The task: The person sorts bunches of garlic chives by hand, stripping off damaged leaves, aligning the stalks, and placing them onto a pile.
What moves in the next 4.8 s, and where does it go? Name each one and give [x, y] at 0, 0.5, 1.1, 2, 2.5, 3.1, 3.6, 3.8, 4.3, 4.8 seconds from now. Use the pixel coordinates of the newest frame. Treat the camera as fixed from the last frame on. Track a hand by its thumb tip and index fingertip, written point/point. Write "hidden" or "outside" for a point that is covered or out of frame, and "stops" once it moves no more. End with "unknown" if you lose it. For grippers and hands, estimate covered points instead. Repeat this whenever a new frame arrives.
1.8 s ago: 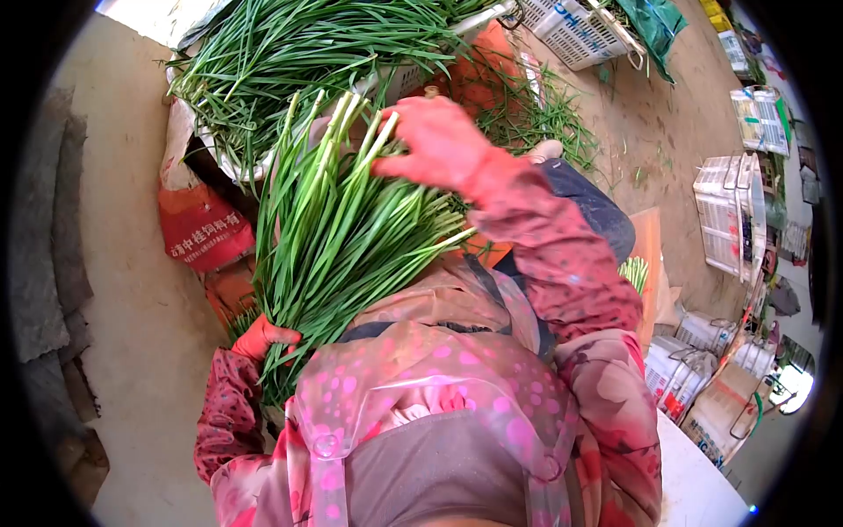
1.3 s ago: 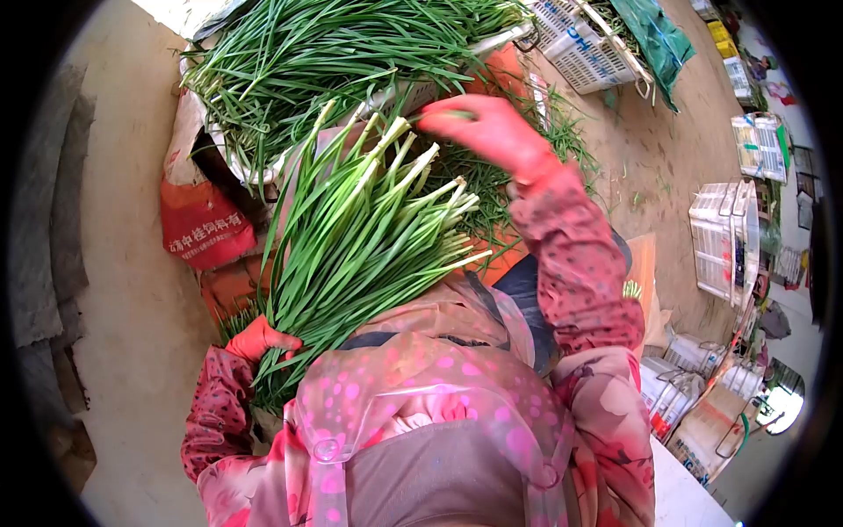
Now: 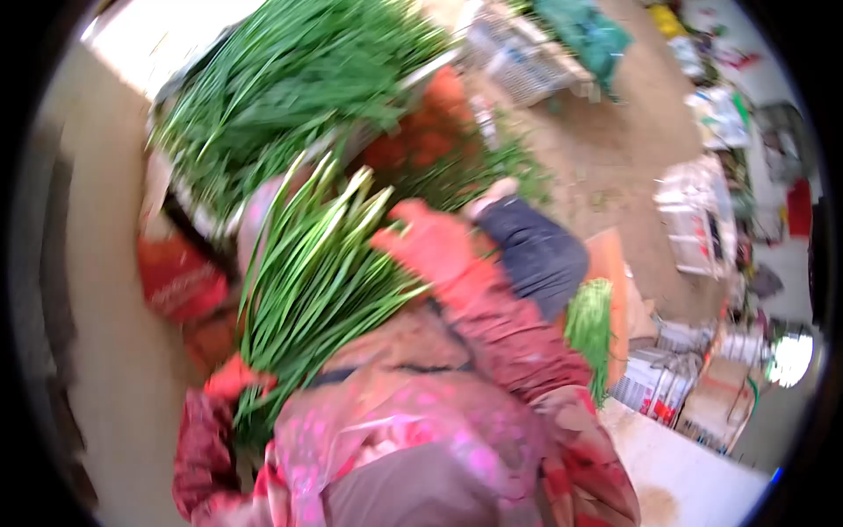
bunch of garlic chives: [314, 290] [333, 283] [331, 281] [327, 285] [320, 294] stops
left hand: [274, 384]/[278, 368] [305, 328]/[313, 288] [313, 318]/[318, 279] [278, 387]/[286, 353] [277, 393]/[284, 376] [277, 395]/[285, 374] [281, 394]/[287, 367] [282, 393]/[286, 370] [282, 389]/[288, 371] [280, 391]/[285, 380]
right hand: [383, 234]/[405, 219] [435, 210]/[440, 211] [340, 240]/[340, 252] [447, 176]/[443, 184] [372, 214]/[366, 221] [346, 220]/[345, 212] [343, 231]/[341, 231] [339, 230]/[341, 234] [409, 230]/[400, 206] [436, 189]/[443, 184]

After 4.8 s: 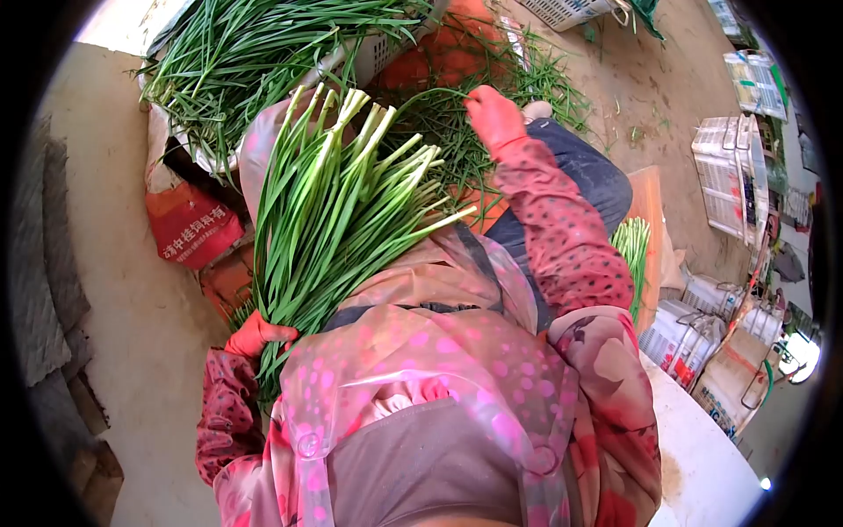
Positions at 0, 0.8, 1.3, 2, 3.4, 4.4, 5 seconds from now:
bunch of garlic chives: [332, 224] [342, 225] [415, 211] [411, 231] [403, 229] [408, 242] [411, 236]
left hand: [294, 333]/[299, 320] [299, 323]/[304, 306] [274, 299]/[305, 226] [288, 244]/[277, 164] [352, 231]/[376, 234] [371, 222]/[390, 225] [371, 220]/[400, 232]
right hand: [464, 105]/[471, 100] [403, 238]/[391, 234] [459, 129]/[412, 116] [435, 114]/[370, 120] [520, 190]/[502, 171] [412, 183]/[429, 184] [521, 113]/[519, 104]

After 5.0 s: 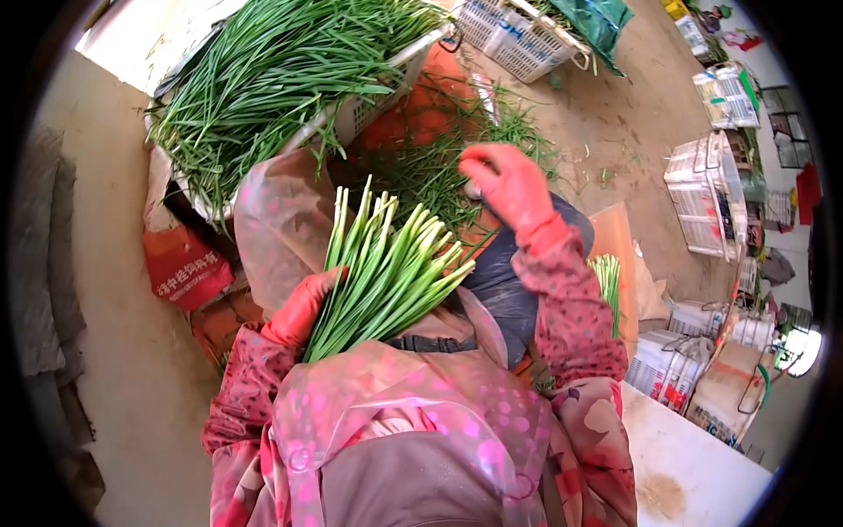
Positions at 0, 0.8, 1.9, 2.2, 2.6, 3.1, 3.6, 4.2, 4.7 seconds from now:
left hand: [344, 266]/[370, 278] [368, 311]/[377, 280] [366, 298]/[378, 275] [355, 297]/[366, 273] [366, 304]/[374, 283] [370, 283]/[379, 271] [377, 293]/[383, 281] [373, 227]/[380, 237] [405, 236]/[409, 240]
right hand: [472, 169]/[470, 161] [433, 174]/[433, 171] [401, 220]/[408, 212] [459, 173]/[466, 156] [436, 168]/[436, 171] [429, 200]/[422, 173] [385, 196]/[378, 188] [384, 198]/[374, 173] [406, 200]/[410, 203]

